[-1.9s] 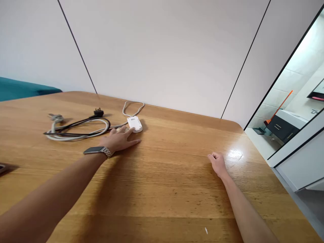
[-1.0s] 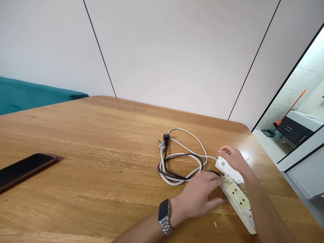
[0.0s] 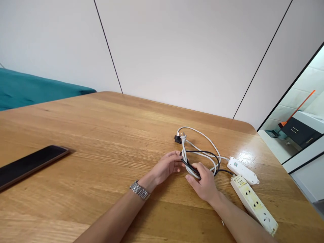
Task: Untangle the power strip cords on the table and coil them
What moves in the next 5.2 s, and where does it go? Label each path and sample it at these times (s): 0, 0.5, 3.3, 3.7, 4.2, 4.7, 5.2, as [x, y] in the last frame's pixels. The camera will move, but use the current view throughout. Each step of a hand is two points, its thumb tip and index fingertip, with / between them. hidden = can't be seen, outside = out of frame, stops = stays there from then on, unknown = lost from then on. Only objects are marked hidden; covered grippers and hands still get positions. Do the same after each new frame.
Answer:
black and white power cords: [193, 162] [195, 161] [203, 167] [203, 170] [212, 174] [214, 175] [211, 172]
cream power strip: [254, 204] [254, 204] [254, 204] [254, 204] [263, 197] [246, 190] [251, 195]
left hand: [185, 158]/[181, 157] [188, 160]/[184, 156] [195, 166]/[197, 165] [182, 161]/[180, 164] [194, 185]/[185, 188] [219, 169]/[215, 166] [216, 145]/[216, 144]
right hand: [188, 175]/[188, 169] [191, 172]/[189, 171] [217, 147]/[216, 155] [222, 145]/[220, 152] [216, 146]/[216, 151] [218, 146]/[207, 156] [222, 161]/[225, 160]

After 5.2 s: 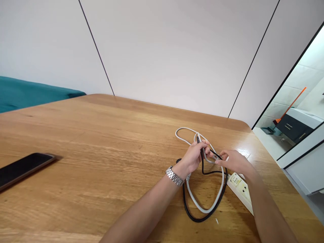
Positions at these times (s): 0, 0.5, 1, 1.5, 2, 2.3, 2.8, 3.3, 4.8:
black and white power cords: [205, 172] [202, 165] [198, 164] [193, 162] [193, 162] [193, 162] [191, 164] [189, 165] [177, 164]
cream power strip: [243, 192] [239, 193] [234, 193] [229, 190] [228, 190] [228, 190] [228, 190] [232, 186] [229, 191]
left hand: [209, 145]/[209, 144] [211, 143]/[204, 149] [201, 137]/[194, 146] [197, 135]/[188, 143] [197, 134]/[190, 142] [197, 135]/[190, 143] [199, 136]/[188, 142] [198, 138]/[195, 139] [143, 149]/[156, 180]
right hand: [216, 161]/[220, 159] [219, 166]/[222, 161] [218, 174]/[218, 167] [221, 171]/[222, 164] [221, 161]/[222, 162] [213, 155]/[213, 156] [204, 161]/[207, 163] [190, 174]/[192, 172] [222, 139]/[225, 147]

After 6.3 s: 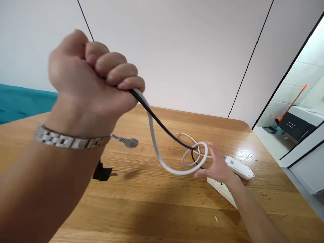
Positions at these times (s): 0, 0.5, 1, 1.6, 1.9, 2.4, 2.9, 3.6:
black and white power cords: [157, 128] [143, 129] [132, 130] [152, 126] [157, 130] [155, 135] [145, 136] [150, 141]
white power strip: [239, 167] [239, 167] [251, 174] [275, 188] [278, 189] [278, 189] [287, 192] [286, 189]
cream power strip: [223, 190] [228, 180] [219, 172] [238, 174] [246, 177] [247, 177] [230, 177] [230, 177]
right hand: [193, 177]/[198, 146] [189, 169]/[191, 147] [203, 153]/[205, 156] [221, 161]/[226, 161] [210, 161]/[214, 149] [225, 171]/[231, 158] [246, 163]/[245, 166] [175, 161]/[185, 139]

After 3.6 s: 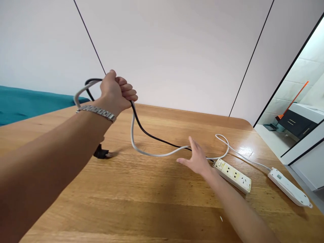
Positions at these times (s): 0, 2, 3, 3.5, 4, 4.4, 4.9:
black and white power cords: [152, 142] [144, 207] [177, 157] [179, 157] [173, 161] [174, 163] [174, 165]
cream power strip: [232, 175] hidden [262, 192] [262, 192] [262, 192] [255, 192] [223, 186]
left hand: [114, 72]/[114, 84] [84, 98]/[84, 106] [185, 142]/[179, 148] [195, 171]/[198, 158] [189, 150]/[196, 148] [183, 144]/[191, 148] [153, 132]/[164, 132]

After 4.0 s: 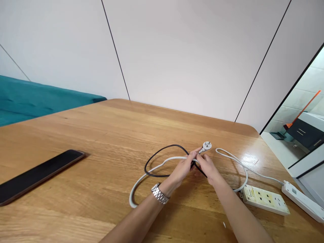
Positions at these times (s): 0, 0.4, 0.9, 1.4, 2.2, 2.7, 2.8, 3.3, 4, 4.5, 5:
black and white power cords: [180, 161] [181, 163] [180, 165] [176, 166] [182, 166] [187, 166] [187, 166] [183, 166] [183, 166] [182, 168] [181, 168]
cream power strip: [265, 200] [261, 199] [229, 190] [233, 195] [233, 195] [223, 187] [224, 187] [224, 187] [211, 184] [212, 186] [214, 184]
left hand: [196, 152]/[202, 151] [190, 146]/[197, 150] [163, 132]/[172, 133] [170, 128]/[183, 134] [181, 147]/[188, 151] [199, 154]/[193, 173] [199, 157]/[186, 176] [199, 149]/[199, 155] [183, 143]/[180, 147] [182, 147]/[175, 156] [182, 146]/[174, 157]
right hand: [194, 152]/[195, 160] [207, 147]/[204, 151] [203, 153]/[205, 158] [193, 168]/[193, 171] [199, 152]/[196, 156] [204, 147]/[198, 153] [201, 149]/[196, 156] [198, 155]/[192, 155] [205, 158]/[205, 145] [206, 160]/[207, 151] [289, 193]/[291, 184]

